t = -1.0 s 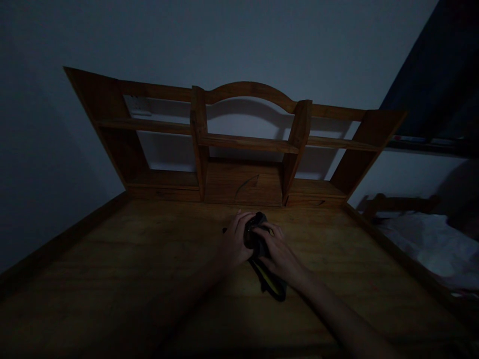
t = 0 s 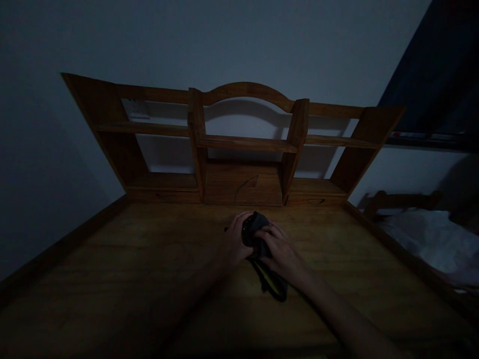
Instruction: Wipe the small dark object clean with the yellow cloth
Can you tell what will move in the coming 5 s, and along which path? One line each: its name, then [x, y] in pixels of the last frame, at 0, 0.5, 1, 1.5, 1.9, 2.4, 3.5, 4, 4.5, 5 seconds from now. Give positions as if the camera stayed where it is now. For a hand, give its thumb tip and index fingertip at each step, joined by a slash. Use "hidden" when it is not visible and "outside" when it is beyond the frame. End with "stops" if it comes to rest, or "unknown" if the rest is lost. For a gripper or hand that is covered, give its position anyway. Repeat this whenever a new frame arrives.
yellow cloth with black trim: [268, 268] [269, 268] [268, 269] [268, 270] [268, 270] [268, 272] [267, 271] [263, 257] [269, 246] [262, 259]
left hand: [252, 240]/[253, 215] [252, 239]/[254, 215] [251, 237]/[254, 215] [250, 239]/[253, 216] [251, 238]/[253, 215] [253, 237]/[255, 217] [251, 240]/[254, 214] [250, 236]/[252, 216] [249, 249]/[257, 225] [250, 236]/[258, 223]
right hand: [263, 255]/[255, 236] [261, 251]/[255, 235] [258, 253]/[250, 233] [260, 255]/[250, 239] [261, 255]/[254, 240] [258, 257]/[254, 236] [257, 257]/[255, 233] [274, 231]/[270, 198] unknown

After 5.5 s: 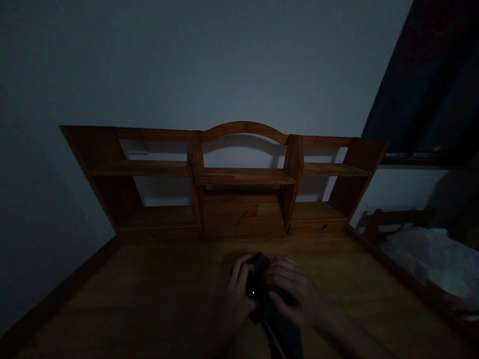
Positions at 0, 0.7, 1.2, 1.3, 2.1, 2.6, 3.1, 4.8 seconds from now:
small dark round glass dish: [254, 282] [252, 284] [253, 282] [253, 282] [255, 278] [257, 278] [253, 276] [294, 241]
yellow cloth with black trim: [277, 314] [265, 298] [263, 293] [263, 295] [276, 312] [279, 319] [277, 318] [332, 287]
left hand: [253, 285]/[257, 270] [252, 277]/[253, 259] [260, 288]/[255, 260] [260, 288]/[254, 259] [258, 282]/[252, 255] [265, 288]/[255, 253] [258, 280]/[250, 250] [304, 253]/[289, 231]
right hand: [274, 298]/[263, 288] [268, 314]/[256, 285] [260, 317]/[256, 272] [260, 322]/[255, 271] [263, 311]/[259, 283] [268, 298]/[261, 278] [271, 297]/[257, 275] [351, 266]/[342, 253]

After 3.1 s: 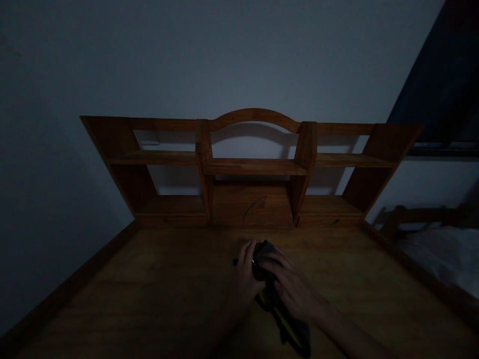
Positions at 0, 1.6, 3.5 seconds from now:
small dark round glass dish: [259, 264] [302, 233] [320, 232]
yellow cloth with black trim: [281, 306] [341, 282] [352, 298]
left hand: [264, 269]/[256, 240] [313, 246]/[298, 223] [339, 238]/[316, 223]
right hand: [276, 286]/[262, 264] [364, 263]/[355, 248] [366, 337]/[354, 295]

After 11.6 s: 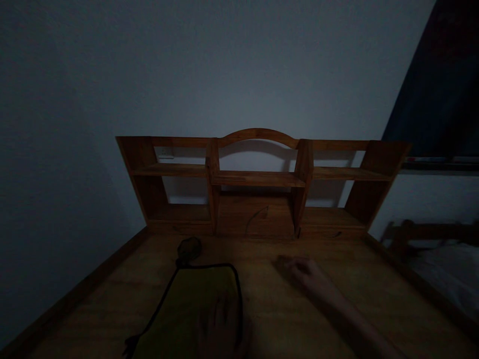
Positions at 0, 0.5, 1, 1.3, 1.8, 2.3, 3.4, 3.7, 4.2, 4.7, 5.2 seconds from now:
small dark round glass dish: [189, 249] [191, 247] [192, 245] [215, 247] [264, 283] [264, 290] [266, 296] [266, 290] stops
yellow cloth with black trim: [196, 311] [242, 305] [273, 293] [272, 294] [277, 308] [277, 311] [279, 319] [279, 316] stops
right hand: [288, 266]/[286, 271] [264, 254]/[260, 256] [300, 253]/[296, 256] [298, 255]/[293, 257] [285, 268]/[282, 271] [273, 288]/[275, 275] [284, 291]/[275, 281] [285, 290]/[269, 273] [276, 291]/[271, 275] [279, 291]/[270, 275] [275, 287]/[272, 279]

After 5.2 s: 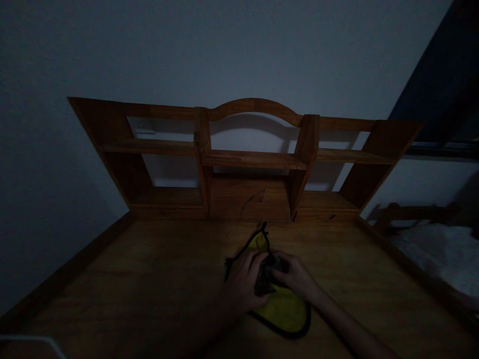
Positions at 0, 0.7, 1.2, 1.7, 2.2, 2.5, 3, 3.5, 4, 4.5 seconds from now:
small dark round glass dish: [264, 276] [263, 275] [263, 276] [263, 279] [263, 279] [263, 277] [262, 278] [259, 275] [260, 263] [266, 263]
yellow cloth with black trim: [277, 297] [277, 297] [277, 299] [279, 301] [278, 299] [278, 298] [277, 300] [276, 299] [248, 308] [251, 302]
left hand: [265, 294]/[267, 255] [266, 296]/[264, 254] [268, 297]/[267, 256] [270, 298]/[269, 256] [271, 298]/[267, 255] [272, 300]/[265, 256] [271, 301]/[268, 255] [269, 297]/[262, 254] [262, 277]/[256, 248] [261, 276]/[266, 247]
right hand: [272, 271]/[269, 263] [279, 281]/[271, 267] [279, 286]/[269, 265] [279, 283]/[271, 269] [272, 277]/[268, 268] [268, 274]/[265, 264] [270, 268]/[264, 261] [272, 268]/[265, 260] [273, 273]/[265, 261] [273, 266]/[268, 248]

